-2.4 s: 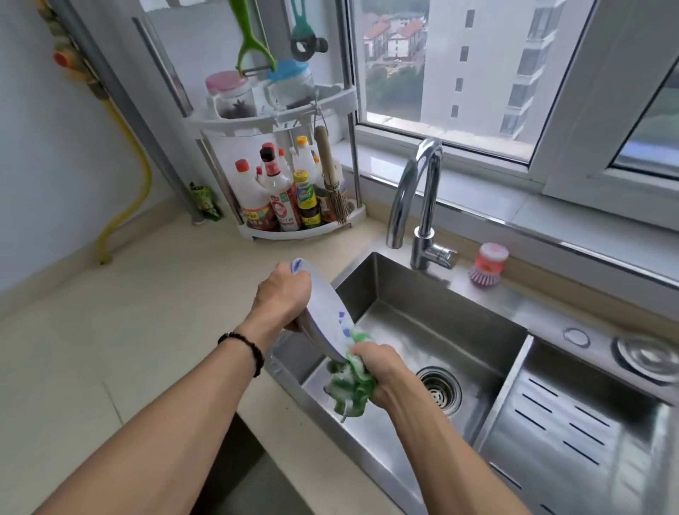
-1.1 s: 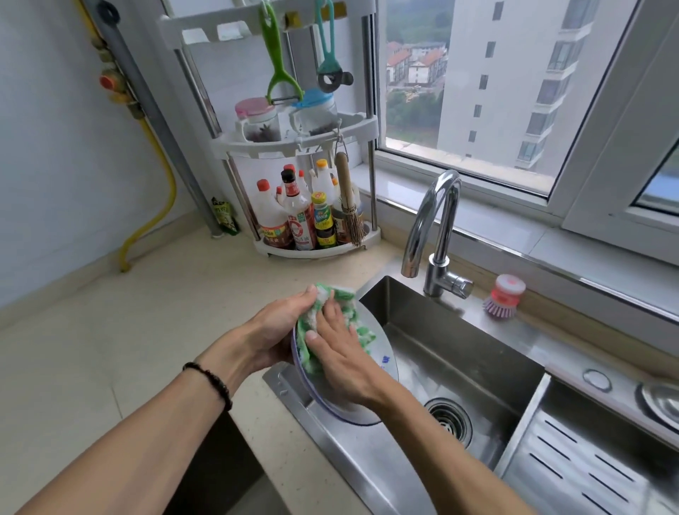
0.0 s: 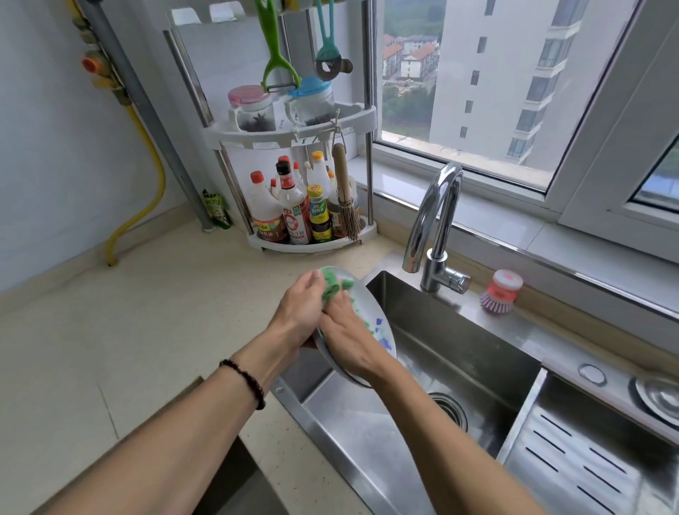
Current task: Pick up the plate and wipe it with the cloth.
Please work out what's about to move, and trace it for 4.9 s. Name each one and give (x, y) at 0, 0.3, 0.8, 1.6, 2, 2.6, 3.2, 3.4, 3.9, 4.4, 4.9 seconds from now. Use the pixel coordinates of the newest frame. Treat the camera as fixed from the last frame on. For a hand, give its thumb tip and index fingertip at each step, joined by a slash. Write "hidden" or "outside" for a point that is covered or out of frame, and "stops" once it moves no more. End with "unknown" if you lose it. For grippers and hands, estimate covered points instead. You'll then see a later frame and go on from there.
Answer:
white plate with blue flowers: (354, 327) (345, 318) (323, 295) (307, 302) (306, 318) (291, 296) (302, 300) (302, 303) (302, 306) (294, 300) (301, 311)
green and white striped cloth: (338, 294) (328, 294) (333, 330) (313, 338) (342, 337) (321, 328) (330, 329) (312, 343) (338, 330) (320, 328) (330, 343)
left hand: (313, 270)/(334, 280) (307, 261)/(328, 275) (280, 255)/(292, 250) (261, 260)/(277, 258) (262, 273)/(281, 279) (262, 289)/(260, 259) (269, 290)/(272, 260) (268, 295)/(275, 271) (271, 282)/(275, 282) (251, 277)/(262, 272) (255, 280)/(271, 278)
right hand: (308, 313)/(311, 280) (308, 322)/(303, 288) (327, 372)/(321, 313) (329, 370)/(297, 323) (341, 366)/(322, 326) (319, 355)/(302, 317) (327, 358)/(311, 311) (306, 375)/(290, 324) (341, 360)/(321, 326) (318, 364)/(303, 314) (324, 378)/(306, 336)

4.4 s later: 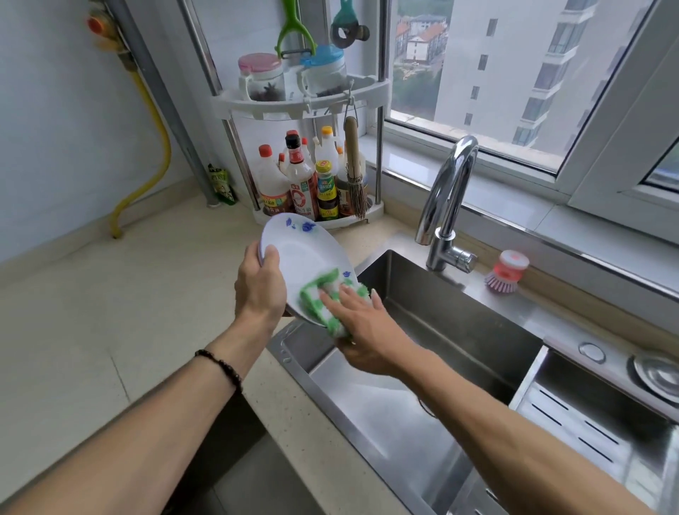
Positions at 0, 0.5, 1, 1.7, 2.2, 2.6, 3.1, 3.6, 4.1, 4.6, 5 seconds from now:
white plate with blue flowers: (308, 270) (313, 280) (324, 271) (313, 276) (342, 305) (347, 323) (324, 291) (333, 313) (324, 330) (313, 321) (325, 308)
green and white striped cloth: (332, 298) (341, 313) (348, 299) (333, 300) (346, 284) (321, 305) (357, 310) (362, 281) (342, 266) (334, 270) (367, 275)
left hand: (266, 244)/(276, 241) (269, 248)/(285, 248) (299, 275)/(290, 263) (262, 249)/(276, 246) (290, 259)/(313, 268) (299, 265)/(326, 281) (276, 258)/(296, 271) (316, 329)/(323, 315) (347, 317)/(340, 285) (338, 314)/(333, 276) (344, 310)/(343, 264)
right hand: (329, 333)/(315, 284) (335, 346)/(318, 306) (347, 327)/(335, 316) (321, 321)/(312, 302) (332, 294)/(328, 266) (314, 314)/(305, 282) (357, 340)/(350, 322) (362, 311)/(359, 280) (336, 249)/(353, 226) (333, 253)/(318, 250) (363, 234)/(337, 254)

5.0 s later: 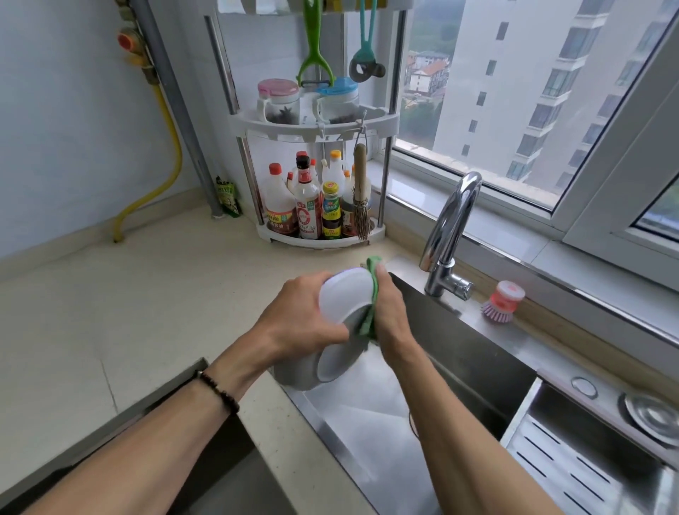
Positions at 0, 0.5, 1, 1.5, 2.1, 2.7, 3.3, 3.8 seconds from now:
white plate with blue flowers: (329, 327) (341, 317) (326, 325) (315, 320) (315, 295) (285, 332) (291, 318) (317, 313)
green and white striped cloth: (371, 297) (383, 335) (357, 268) (342, 267) (356, 308) (318, 279) (326, 291) (358, 327)
left hand: (348, 331)/(350, 285) (348, 332)/(351, 277) (357, 336)/(354, 298) (340, 309)/(334, 288) (319, 310)/(317, 274) (317, 340)/(318, 299) (316, 322)/(310, 283) (329, 325)/(317, 274)
right hand: (370, 257)/(343, 275) (380, 287)/(366, 300) (350, 263)/(344, 255) (334, 255)/(329, 249) (355, 253)/(329, 275) (315, 271)/(307, 263) (322, 251)/(306, 263) (356, 278)/(341, 290)

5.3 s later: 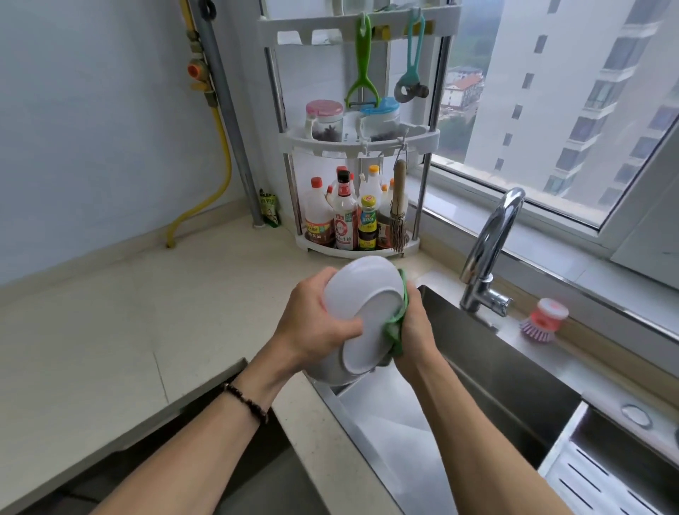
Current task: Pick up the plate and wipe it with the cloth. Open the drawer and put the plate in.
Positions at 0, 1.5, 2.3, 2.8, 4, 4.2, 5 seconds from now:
white plate with blue flowers: (355, 319) (331, 313) (323, 294) (313, 294) outside outside outside
green and white striped cloth: (397, 321) (362, 290) (354, 315) (346, 319) outside outside outside
left hand: (369, 327)/(355, 287) (341, 301)/(324, 274) (323, 278)/(300, 270) (314, 288)/(292, 270) outside outside outside
right hand: (398, 270)/(370, 290) (351, 299)/(359, 264) (340, 311)/(340, 281) (329, 307)/(342, 279) outside outside outside

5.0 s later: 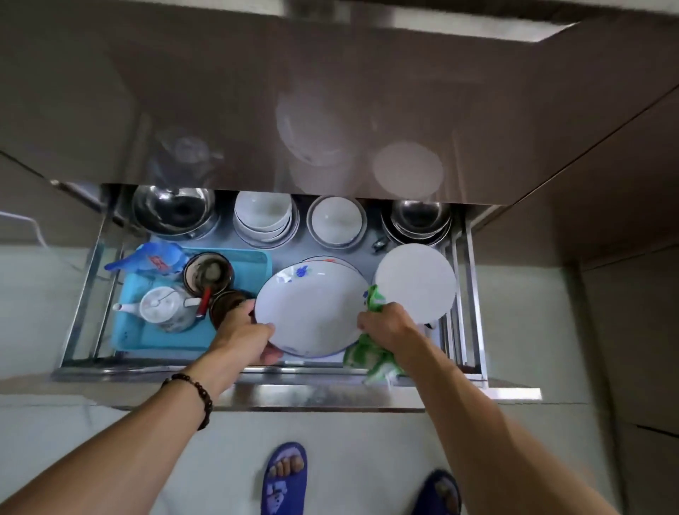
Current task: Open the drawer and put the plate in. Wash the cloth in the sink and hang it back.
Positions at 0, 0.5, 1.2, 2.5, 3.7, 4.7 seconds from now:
white plate with blue flowers: (314, 308) (318, 303) (322, 304) (324, 219) hidden hidden
green and white striped cloth: (372, 342) (368, 340) (375, 337) (372, 269) outside hidden
wide brown dish drawer with metal rack: (281, 297) (281, 297) (281, 297) (287, 228) hidden hidden
left hand: (269, 328)/(271, 306) (278, 317)/(274, 298) (286, 322)/(275, 307) (298, 311)/(305, 280) outside unknown
right hand: (364, 324)/(365, 330) (359, 320)/(373, 323) (352, 313)/(385, 319) (366, 287)/(379, 279) outside unknown

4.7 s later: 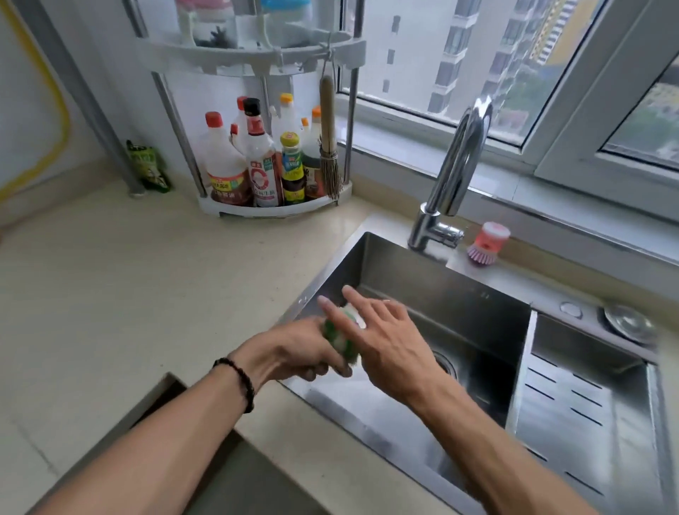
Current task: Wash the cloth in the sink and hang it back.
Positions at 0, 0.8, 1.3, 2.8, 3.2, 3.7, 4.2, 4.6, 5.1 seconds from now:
green and white striped cloth: (343, 332) (379, 325) (397, 321) (389, 312) (383, 310) (364, 297) (312, 286) (276, 234) (254, 204)
left hand: (345, 373)/(347, 353) (393, 346)/(395, 343) (385, 320)/(387, 318) (378, 309)/(380, 310) (388, 335)/(383, 302) (343, 305)/(346, 288) (289, 278)/(290, 273) (259, 218)/(226, 212) (252, 155)/(232, 149)
right hand: (369, 362)/(334, 295) (414, 346)/(411, 328) (406, 329)/(399, 320) (405, 319)/(395, 311) (384, 329)/(385, 312) (360, 310)/(372, 296) (340, 270)/(340, 278) (311, 229)/(315, 229) (282, 165)/(268, 165)

